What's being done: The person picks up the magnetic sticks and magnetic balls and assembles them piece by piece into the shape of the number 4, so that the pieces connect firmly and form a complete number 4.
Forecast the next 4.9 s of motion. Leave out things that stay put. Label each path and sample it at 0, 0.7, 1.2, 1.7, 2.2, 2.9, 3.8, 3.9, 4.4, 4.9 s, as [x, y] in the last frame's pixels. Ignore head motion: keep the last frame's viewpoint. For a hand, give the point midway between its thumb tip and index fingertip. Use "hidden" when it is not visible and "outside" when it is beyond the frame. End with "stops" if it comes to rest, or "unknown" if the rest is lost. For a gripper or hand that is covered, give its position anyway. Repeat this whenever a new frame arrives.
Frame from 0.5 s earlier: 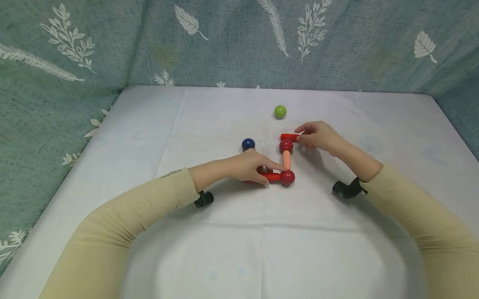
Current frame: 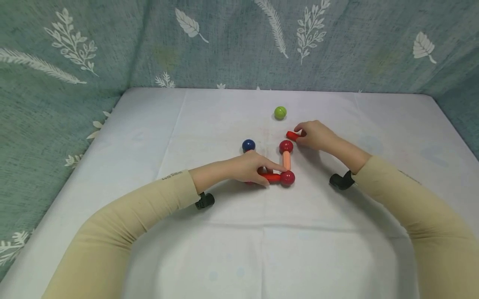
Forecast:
red magnetic stick: [295, 137] [304, 185] [294, 196] [291, 197] stops
green magnetic ball: [280, 113] [280, 113] [280, 113] [280, 113] [280, 113] [280, 113] [280, 113] [280, 113] [276, 113] [270, 113]
right hand: [287, 138] [294, 184] [284, 197] [281, 198] [280, 197] [280, 197] [292, 119] [287, 114] [267, 112] [260, 113]

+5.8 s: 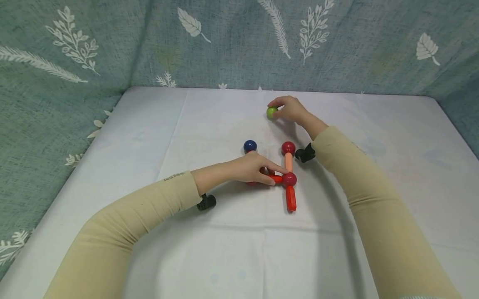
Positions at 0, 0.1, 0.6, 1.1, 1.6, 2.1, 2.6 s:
green magnetic ball: [272, 113] [272, 113] [276, 110] [293, 134] [305, 199] [299, 222] [296, 219]
right hand: [261, 111] [261, 111] [265, 109] [283, 135] [294, 199] [289, 223] [285, 223]

